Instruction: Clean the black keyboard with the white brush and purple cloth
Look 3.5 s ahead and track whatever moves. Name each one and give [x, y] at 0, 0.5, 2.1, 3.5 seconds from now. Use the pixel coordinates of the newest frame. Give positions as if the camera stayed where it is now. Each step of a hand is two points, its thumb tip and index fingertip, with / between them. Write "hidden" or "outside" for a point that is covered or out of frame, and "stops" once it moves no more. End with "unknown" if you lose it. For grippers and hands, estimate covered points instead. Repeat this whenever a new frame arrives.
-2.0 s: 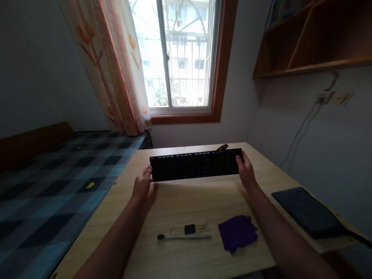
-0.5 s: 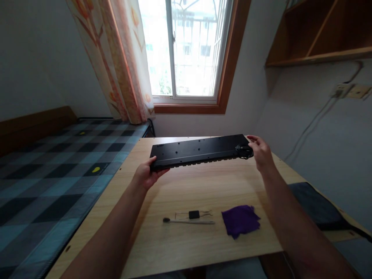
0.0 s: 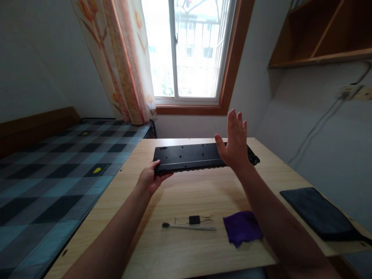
left hand: [161, 162]/[163, 159] [159, 161]/[162, 156] [156, 161]/[160, 156] [147, 146]/[157, 147]
right hand: [215, 136]/[227, 111] [196, 158]/[195, 145] [265, 144]/[265, 123] [252, 156]/[262, 141]

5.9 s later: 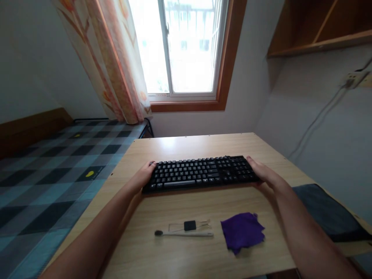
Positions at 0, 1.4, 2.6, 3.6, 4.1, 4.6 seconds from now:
black keyboard: [201, 173] [201, 180] [207, 186] [200, 188] stops
white toothbrush: [184, 234] [184, 234] [184, 234] [184, 234] [195, 235] [191, 210]
left hand: [156, 162]/[159, 164] [157, 169]/[155, 168] [171, 184]/[165, 189] [191, 236]/[187, 237] [192, 234]/[190, 236] [190, 210]/[187, 213]

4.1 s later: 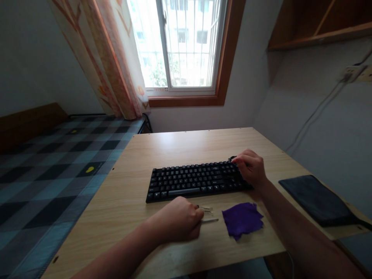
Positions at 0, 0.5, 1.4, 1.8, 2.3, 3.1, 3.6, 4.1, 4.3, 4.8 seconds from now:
white toothbrush: [201, 221] [198, 198] [196, 180] [196, 185] [227, 148] [217, 155] [194, 159] [174, 153] [170, 154] [168, 165]
left hand: [195, 223]/[193, 225] [193, 201]/[190, 204] [186, 184]/[181, 188] [187, 186]/[183, 191] [151, 158]/[151, 159] [132, 157]/[141, 155] [142, 162]/[135, 152] [171, 171]/[169, 176] [188, 183]/[189, 177] [189, 189]/[191, 177]
right hand: [236, 159]/[234, 166] [206, 199]/[208, 195] [213, 178]/[213, 178] [211, 183]/[205, 183] [233, 156]/[228, 150] [223, 162]/[217, 156] [201, 163]/[192, 159] [175, 153]/[170, 152] [174, 153]/[169, 155] [172, 164]/[164, 165]

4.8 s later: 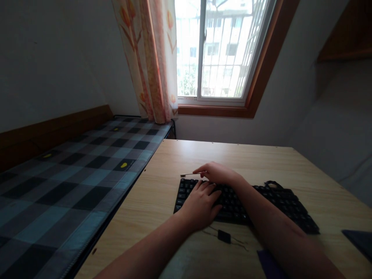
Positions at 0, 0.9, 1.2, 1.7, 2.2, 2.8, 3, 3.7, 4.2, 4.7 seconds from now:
white toothbrush: [195, 174] [204, 177] [222, 171] [199, 175] [200, 177] [217, 177] [214, 170] [202, 177] [214, 178] [224, 179]
right hand: [202, 175]/[193, 174] [216, 176]/[205, 177] [229, 170]/[218, 172] [208, 176]/[196, 175] [208, 176]/[198, 178] [227, 174]/[216, 176] [221, 170]/[210, 171] [211, 177]/[200, 178] [225, 178]/[213, 178] [233, 179]/[222, 179]

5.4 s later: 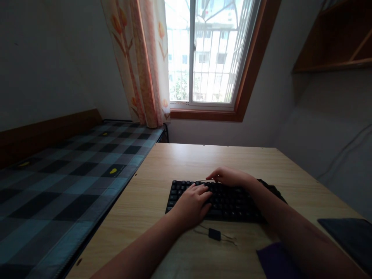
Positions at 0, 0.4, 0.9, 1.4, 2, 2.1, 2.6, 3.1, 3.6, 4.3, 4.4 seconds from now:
white toothbrush: [208, 181] [215, 180] [227, 181] [241, 175] [230, 179] [233, 179] [240, 172] [229, 179] [243, 178] [258, 172] [254, 175]
left hand: [210, 205]/[215, 196] [209, 204]/[215, 195] [208, 203]/[214, 194] [208, 203]/[214, 194] [208, 203]/[214, 194] [208, 203]/[214, 194] [207, 202]/[213, 194] [207, 202]/[213, 193] [207, 200]/[213, 192] stops
right hand: [216, 180]/[206, 181] [224, 181]/[215, 182] [237, 181]/[227, 181] [250, 175]/[239, 176] [236, 178]/[230, 179] [240, 179]/[232, 179] [245, 174]/[238, 174] [236, 178]/[229, 180] [252, 180]/[242, 179] [263, 173]/[256, 174] [258, 175]/[251, 176]

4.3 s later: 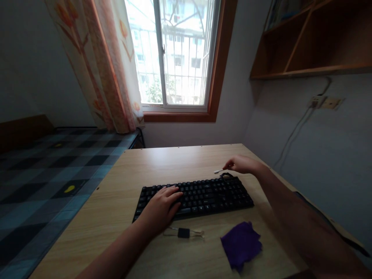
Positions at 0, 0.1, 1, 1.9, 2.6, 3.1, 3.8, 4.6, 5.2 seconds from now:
white toothbrush: [225, 169] [222, 172] [225, 174] [244, 172] [242, 175] [231, 178] [231, 181] [233, 182] [244, 183]
right hand: [228, 169]/[224, 171] [225, 172]/[220, 173] [232, 173]/[225, 174] [254, 172]/[246, 173] [246, 180]/[240, 174] [235, 186]/[230, 180] [239, 186]/[233, 181] [242, 186]/[235, 182] [247, 186]/[241, 182]

